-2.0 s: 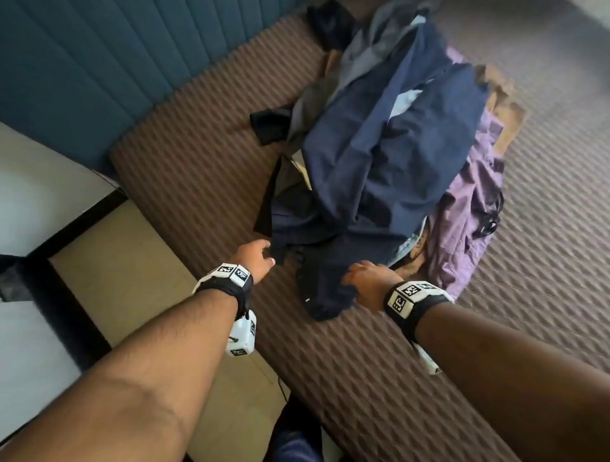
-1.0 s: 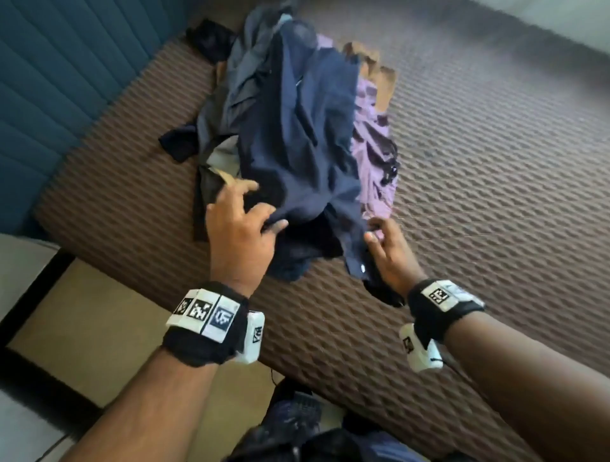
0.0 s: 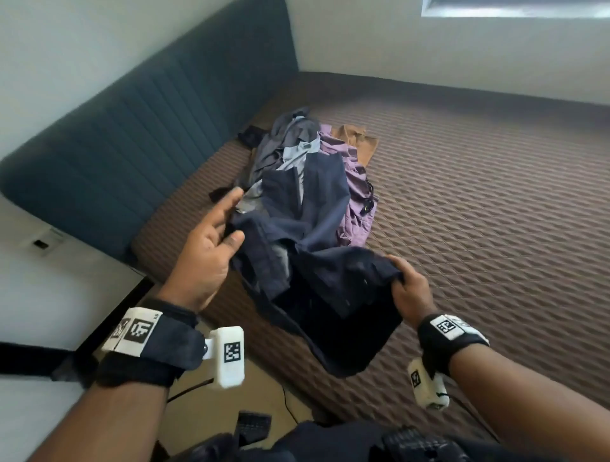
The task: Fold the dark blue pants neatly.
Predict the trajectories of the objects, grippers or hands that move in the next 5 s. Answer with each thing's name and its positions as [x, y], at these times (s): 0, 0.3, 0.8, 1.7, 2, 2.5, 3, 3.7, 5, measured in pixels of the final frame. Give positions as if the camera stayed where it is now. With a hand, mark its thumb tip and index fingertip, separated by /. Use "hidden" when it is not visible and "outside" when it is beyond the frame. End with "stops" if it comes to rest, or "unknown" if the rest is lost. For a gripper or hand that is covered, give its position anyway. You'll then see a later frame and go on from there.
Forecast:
dark blue pants: [310, 252] [335, 258] [336, 243] [445, 295] [544, 372] [540, 394] [505, 376] [451, 341] [125, 33]
left hand: [245, 232]/[245, 195] [284, 286]/[302, 251] [332, 258]/[326, 243] [501, 323]/[512, 245] outside outside [561, 344]/[526, 255] [540, 326]/[529, 276] unknown
right hand: [393, 279]/[381, 259] [399, 246]/[387, 234] [356, 262]/[365, 260] [541, 305]/[519, 314] outside outside outside [534, 288]/[524, 264] unknown

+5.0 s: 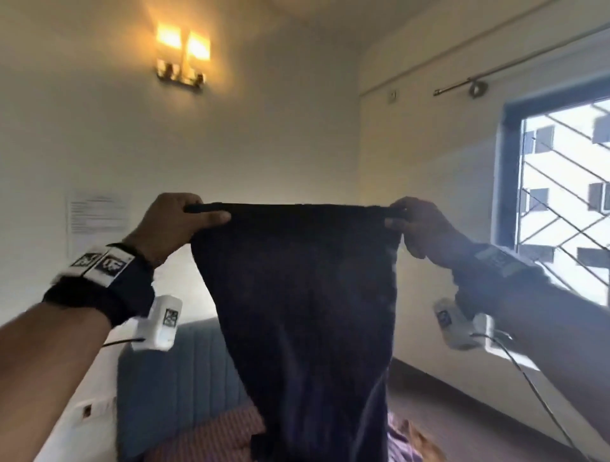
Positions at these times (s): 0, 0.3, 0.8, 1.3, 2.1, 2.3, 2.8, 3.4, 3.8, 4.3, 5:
dark blue pants: [310, 333] [302, 314] outside hidden hidden outside outside outside outside outside outside
left hand: [234, 218]/[197, 225] [229, 209]/[211, 214] outside unknown
right hand: [387, 223]/[389, 222] [386, 212]/[385, 206] outside unknown

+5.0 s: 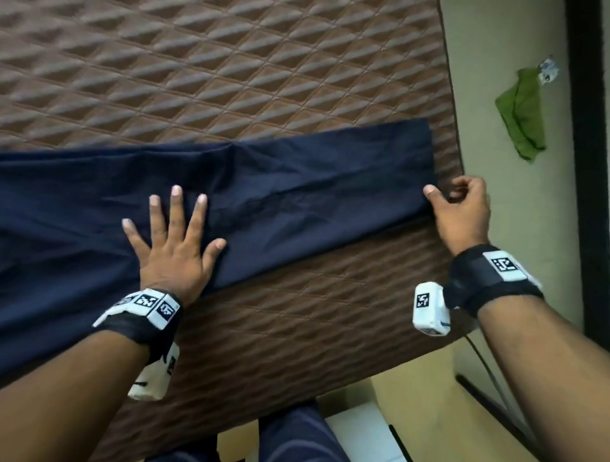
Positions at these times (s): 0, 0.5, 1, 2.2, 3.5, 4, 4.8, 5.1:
dark blue pants: [191, 219] [225, 206] [182, 210] [152, 218] [279, 211] [219, 211] [205, 208] [225, 212]
left hand: [222, 241]/[200, 199] [227, 211]/[188, 168] [195, 310]/[182, 267] [204, 291]/[182, 247] [306, 219]/[273, 177] [234, 224]/[195, 186] [168, 134]/[160, 134] [177, 137]/[181, 135]
right hand: [427, 188]/[447, 185] [453, 200]/[469, 203] [405, 211]/[417, 203] [320, 214]/[352, 176] [445, 172]/[467, 132] [350, 210]/[371, 163] [338, 158]/[345, 146] [400, 186]/[413, 171]

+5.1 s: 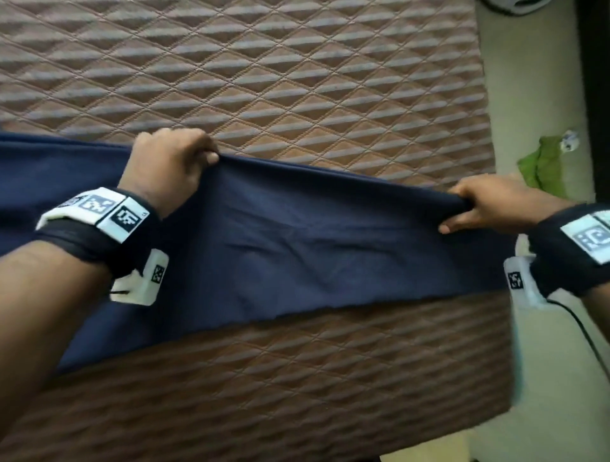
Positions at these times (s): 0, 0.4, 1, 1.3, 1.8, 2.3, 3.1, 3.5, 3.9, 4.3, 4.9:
dark blue pants: [238, 238] [211, 222] stops
left hand: [211, 152]/[213, 151] [307, 229]/[315, 209] [345, 257]/[327, 216] [380, 262]/[368, 215] [303, 262]/[281, 216] [325, 206]/[332, 173] [337, 201]/[320, 157] [376, 218]/[363, 177] [150, 221]/[115, 180] [93, 305]/[79, 260] [76, 315]/[44, 274]
right hand: [437, 230]/[452, 216] [405, 225]/[412, 199] [428, 248]/[457, 203] [438, 236]/[463, 199] [414, 234]/[431, 196] [339, 202]/[343, 163] [450, 191]/[469, 156] [390, 201]/[403, 164] [391, 199]/[410, 162] [141, 303]/[153, 257] [265, 264]/[298, 215]

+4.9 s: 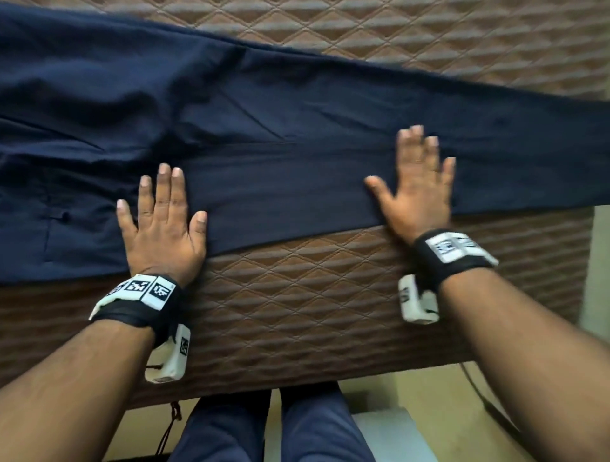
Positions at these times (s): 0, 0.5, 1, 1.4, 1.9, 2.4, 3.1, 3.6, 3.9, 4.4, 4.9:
dark blue pants: [276, 148] [276, 148] [276, 148] [276, 148] [276, 148] [276, 148] [270, 166] [273, 160] [261, 158] [261, 158] [314, 159]
left hand: [200, 213]/[172, 173] [202, 211]/[208, 176] [70, 225]/[39, 171] [183, 199]/[199, 165] [214, 189]/[208, 142] [285, 140]/[268, 82] [54, 32]/[41, 4] [40, 4]/outside [163, 104]/[167, 69] [342, 149]/[332, 100] [438, 159]/[419, 109]
right hand: [371, 181]/[403, 137] [258, 191]/[272, 138] [213, 196]/[221, 150] [213, 199]/[219, 155] [360, 163]/[398, 113] [298, 130]/[308, 90] [292, 81]/[297, 29] [244, 67]/[249, 15] [173, 107]/[179, 64] [417, 119]/[449, 73] [581, 145]/[590, 151]

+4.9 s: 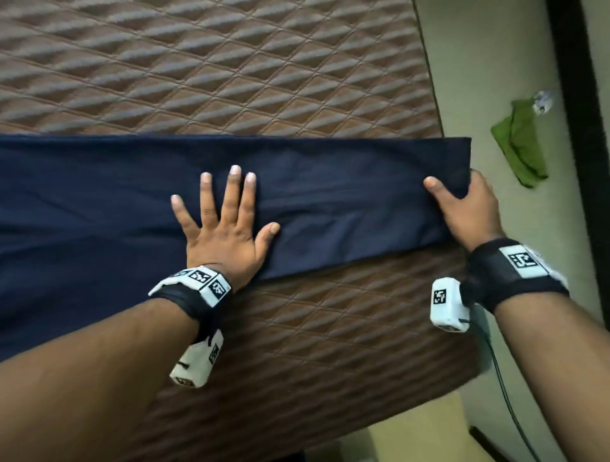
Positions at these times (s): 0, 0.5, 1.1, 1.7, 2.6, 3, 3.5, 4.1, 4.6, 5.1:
dark blue pants: [205, 219] [172, 220] [91, 220] [71, 229] [71, 229] [71, 229] [59, 224] [18, 235] outside outside
left hand: [275, 222]/[246, 175] [253, 234]/[245, 180] outside [4, 269]/outside [179, 265]/[165, 216] [183, 289]/[186, 268] [166, 277]/[167, 268] [78, 289]/[64, 236] [133, 266]/[113, 220] [56, 253]/[59, 203]
right hand: [429, 178]/[447, 179] [386, 169]/[402, 150] outside [37, 283]/[57, 234] [235, 292]/[249, 238] [214, 298]/[241, 241] [220, 276]/[221, 224] [258, 306]/[254, 276] [143, 254]/[144, 208] [120, 228]/[132, 174]

